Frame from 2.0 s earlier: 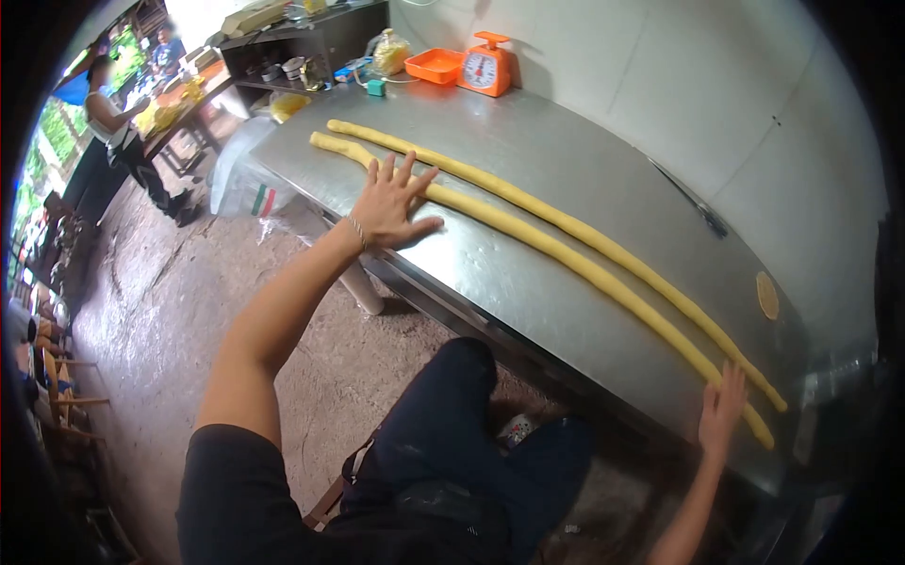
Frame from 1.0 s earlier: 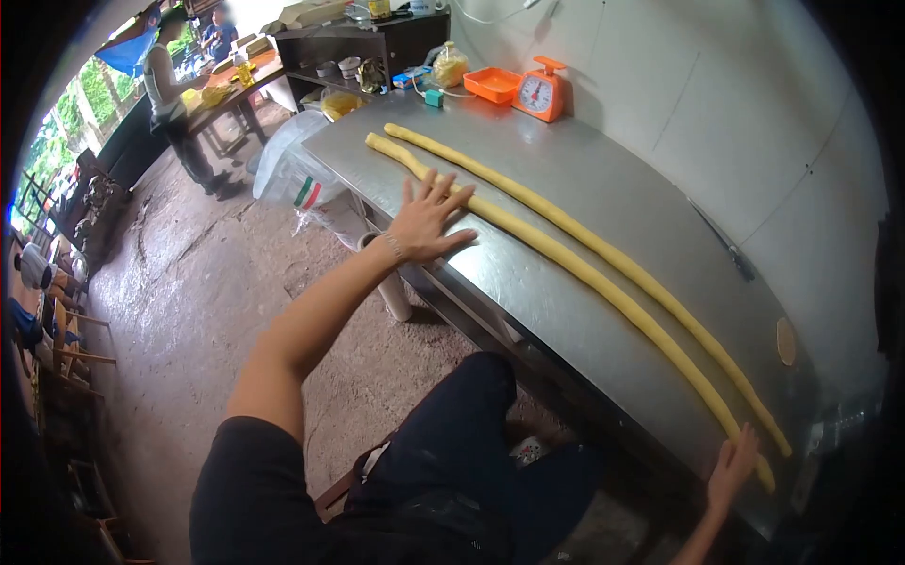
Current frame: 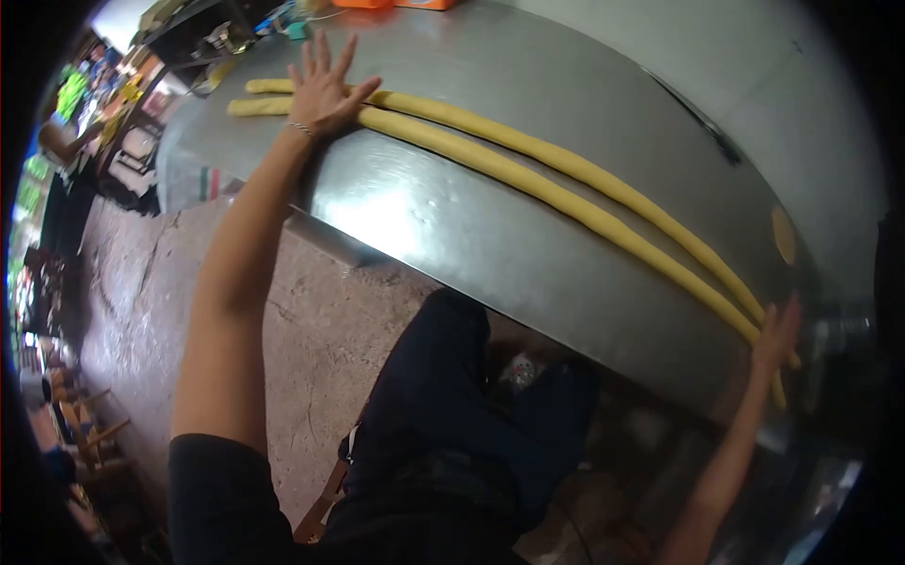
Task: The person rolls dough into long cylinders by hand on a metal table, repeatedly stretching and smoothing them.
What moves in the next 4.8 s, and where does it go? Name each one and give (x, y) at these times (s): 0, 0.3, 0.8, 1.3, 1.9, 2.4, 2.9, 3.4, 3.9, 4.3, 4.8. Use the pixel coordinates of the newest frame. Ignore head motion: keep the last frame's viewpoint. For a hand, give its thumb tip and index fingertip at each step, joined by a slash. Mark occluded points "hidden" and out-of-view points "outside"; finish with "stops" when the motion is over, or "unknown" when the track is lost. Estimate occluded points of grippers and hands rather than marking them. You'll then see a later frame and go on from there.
long yellow dough rope: (544, 191) (571, 204) (535, 214) (514, 201) (618, 241) (637, 257) (579, 223) (630, 251) (636, 308) (639, 247) (643, 220)
long yellow dough rope: (561, 160) (561, 160) (561, 160) (561, 160) (561, 160) (561, 160) (561, 160) (561, 160) (561, 160) (643, 205) (649, 188)
left hand: (374, 83)/(354, 35) (366, 107)/(356, 67) (344, 162)/(331, 104) (369, 77)/(350, 32) (332, 108)/(342, 81) (310, 139)/(306, 106) (325, 115)/(319, 79) (596, 236)/(618, 162) (605, 375)/(631, 294) (656, 261)/(650, 186) (669, 204)/(649, 153)
right hand: (774, 307)/(795, 294) (760, 328)/(777, 313) (748, 379)/(767, 356) (787, 329)/(804, 316) (769, 359)/(782, 359) (758, 383)/(776, 377) (786, 337)/(807, 328) (691, 262)/(731, 234) (584, 337)/(644, 283) (632, 229)/(673, 193) (649, 181)/(670, 167)

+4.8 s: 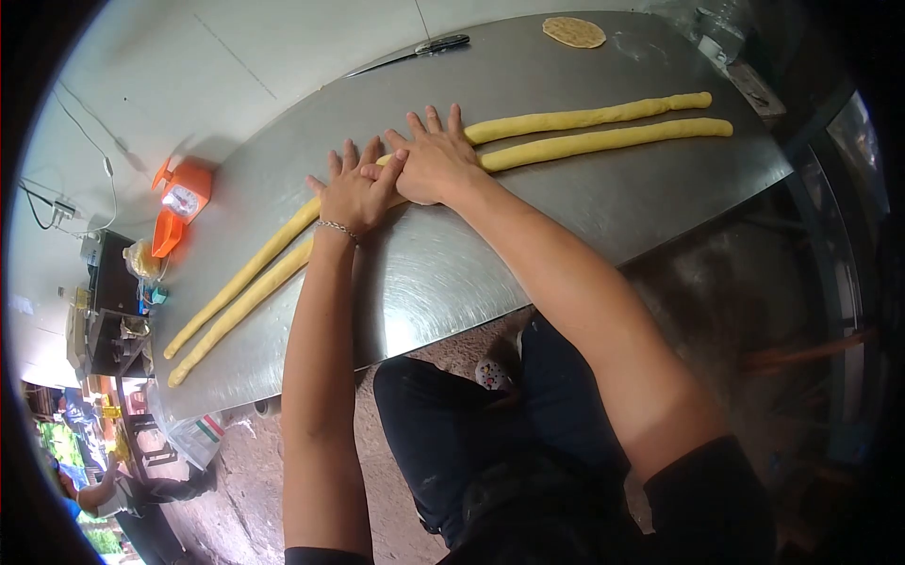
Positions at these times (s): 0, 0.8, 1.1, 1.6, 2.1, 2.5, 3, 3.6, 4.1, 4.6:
long yellow dough rope: (413, 186) (389, 235) (372, 264) (386, 256) (413, 214) (393, 205) (332, 273) (419, 229) (400, 209) (329, 262)
long yellow dough rope: (399, 160) (376, 204) (360, 217) (360, 217) (397, 171) (378, 171) (303, 256) (401, 189) (385, 177) (305, 238)
left hand: (405, 159)/(373, 140) (428, 231)/(383, 184) (442, 275)/(391, 221) (332, 276)/(289, 244) (443, 195)/(383, 153) (411, 162)/(366, 144) (402, 281)/(356, 227) (245, 258)/(229, 244) (251, 269)/(230, 252) (230, 322)/(210, 304)
right hand: (371, 168)/(393, 129) (387, 241)/(395, 175) (407, 278)/(409, 210) (487, 201)/(505, 131) (439, 188)/(446, 128) (423, 145)/(442, 103) (477, 220)/(472, 166) (496, 121)/(512, 84) (516, 122)/(522, 86) (608, 140)/(600, 109)

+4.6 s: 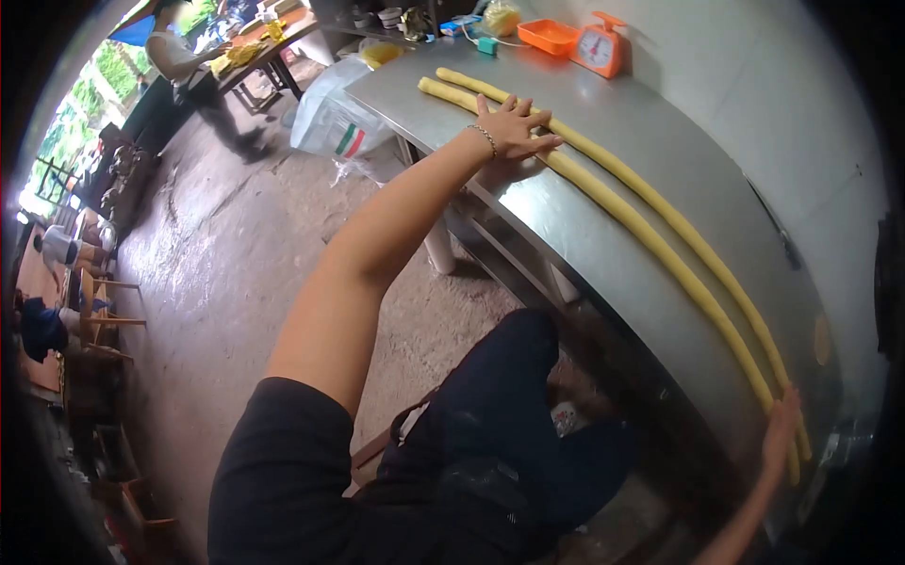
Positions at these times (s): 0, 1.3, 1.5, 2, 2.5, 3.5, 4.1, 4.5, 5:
long yellow dough rope: (651, 240) (707, 326) (720, 331) (703, 297) (693, 298) (724, 337) (700, 341) (691, 303) (689, 285)
long yellow dough rope: (669, 215) (703, 277) (713, 282) (688, 257) (688, 257) (688, 257) (697, 282) (690, 263) (684, 238)
left hand: (560, 152)/(546, 117) (524, 105)/(527, 88) (507, 115)/(517, 97) (517, 139)/(522, 103) (541, 148)/(543, 114) (477, 109)/(478, 83) (459, 87)/(465, 75) (527, 117)/(533, 98) (694, 302)/(703, 252)
right hand: (776, 404)/(789, 388) (791, 380)/(803, 373) (785, 403)/(798, 392) (775, 438)/(794, 423) (777, 413)/(795, 402) (790, 432)/(803, 438) (805, 413)/(817, 408) (803, 410)/(811, 399) (700, 305)/(726, 279)

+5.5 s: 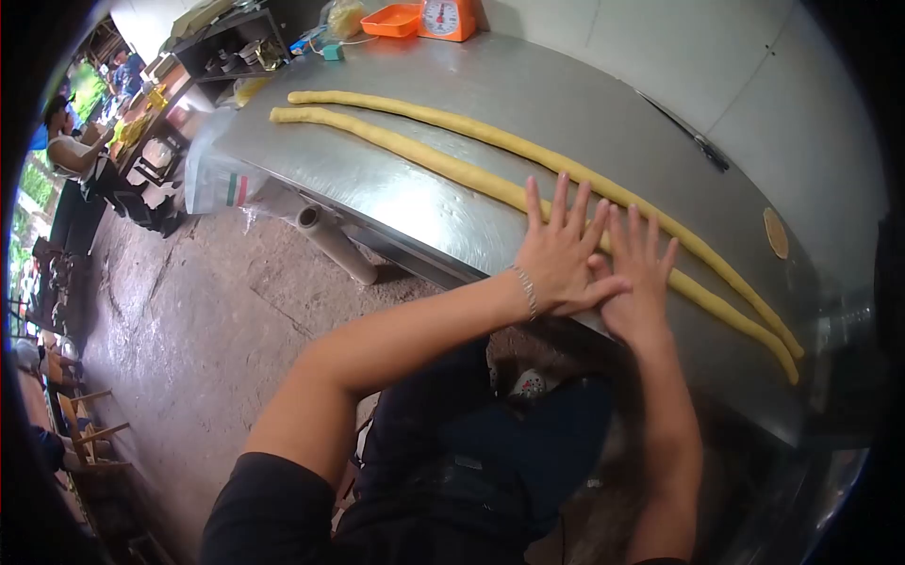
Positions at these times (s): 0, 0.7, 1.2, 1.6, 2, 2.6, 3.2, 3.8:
long yellow dough rope: (554, 210) (578, 195) (635, 241) (640, 228) (645, 217) (620, 211) (544, 169) (551, 182)
long yellow dough rope: (568, 169) (586, 174) (627, 201) (631, 194) (635, 187) (614, 188) (555, 150) (567, 163)
left hand: (625, 287)/(604, 200) (634, 239)/(627, 169) (628, 274)/(639, 206) (649, 234)/(641, 176) unknown
right hand: (591, 257)/(617, 211) (607, 203)/(631, 171) (612, 239)/(651, 199) (624, 202)/(649, 179) (634, 180)/(651, 165) (628, 193)/(641, 174) (632, 184)/(648, 167) (623, 225)/(648, 199)

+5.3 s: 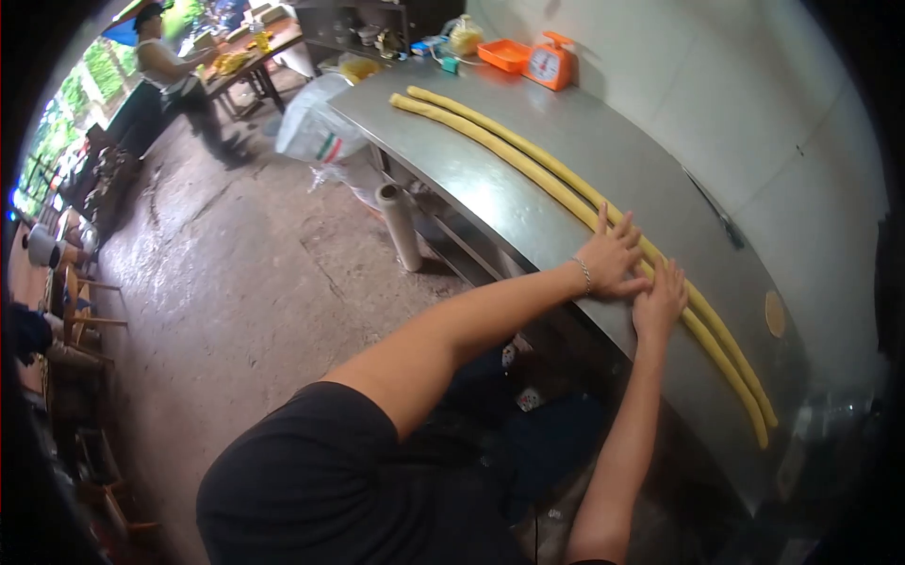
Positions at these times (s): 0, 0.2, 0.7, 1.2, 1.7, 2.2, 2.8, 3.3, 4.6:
long yellow dough rope: (601, 229) (604, 229) (608, 235) (598, 226) (593, 222) (573, 203) (545, 183) (541, 181) (547, 186)
long yellow dough rope: (612, 213) (615, 216) (621, 221) (610, 213) (605, 208) (583, 184) (559, 167) (555, 165) (561, 170)
left hand: (646, 287)/(638, 247) (645, 283)/(637, 245) (645, 280)/(642, 237) (644, 278)/(640, 239) (639, 280)/(635, 247) (447, 101)/(440, 79) (441, 102)/(446, 83) (443, 93)/(449, 80) (496, 148)/(506, 118)

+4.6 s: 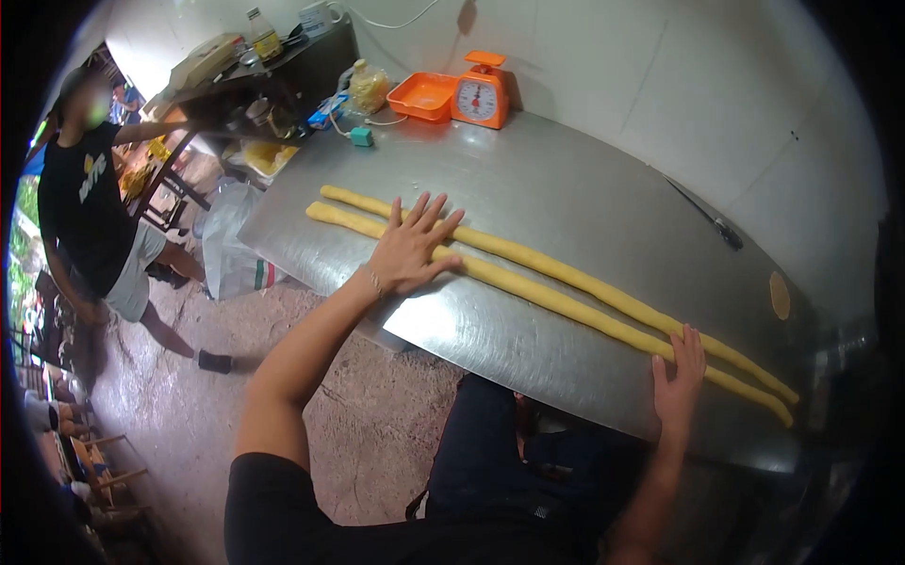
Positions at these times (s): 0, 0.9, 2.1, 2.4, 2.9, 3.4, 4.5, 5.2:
long yellow dough rope: (534, 292) (543, 294) (539, 293) (552, 300) (582, 313) (620, 329) (635, 328) (595, 288)
long yellow dough rope: (546, 266) (557, 269) (552, 265) (565, 273) (595, 286) (631, 305) (648, 303) (601, 260)
right hand: (662, 359)/(675, 333) (661, 361)/(675, 337) (661, 356)/(675, 333) (661, 359)/(676, 337) (661, 359)/(677, 337) (646, 311)/(675, 279) (608, 277)/(633, 252) (674, 295)/(691, 274)

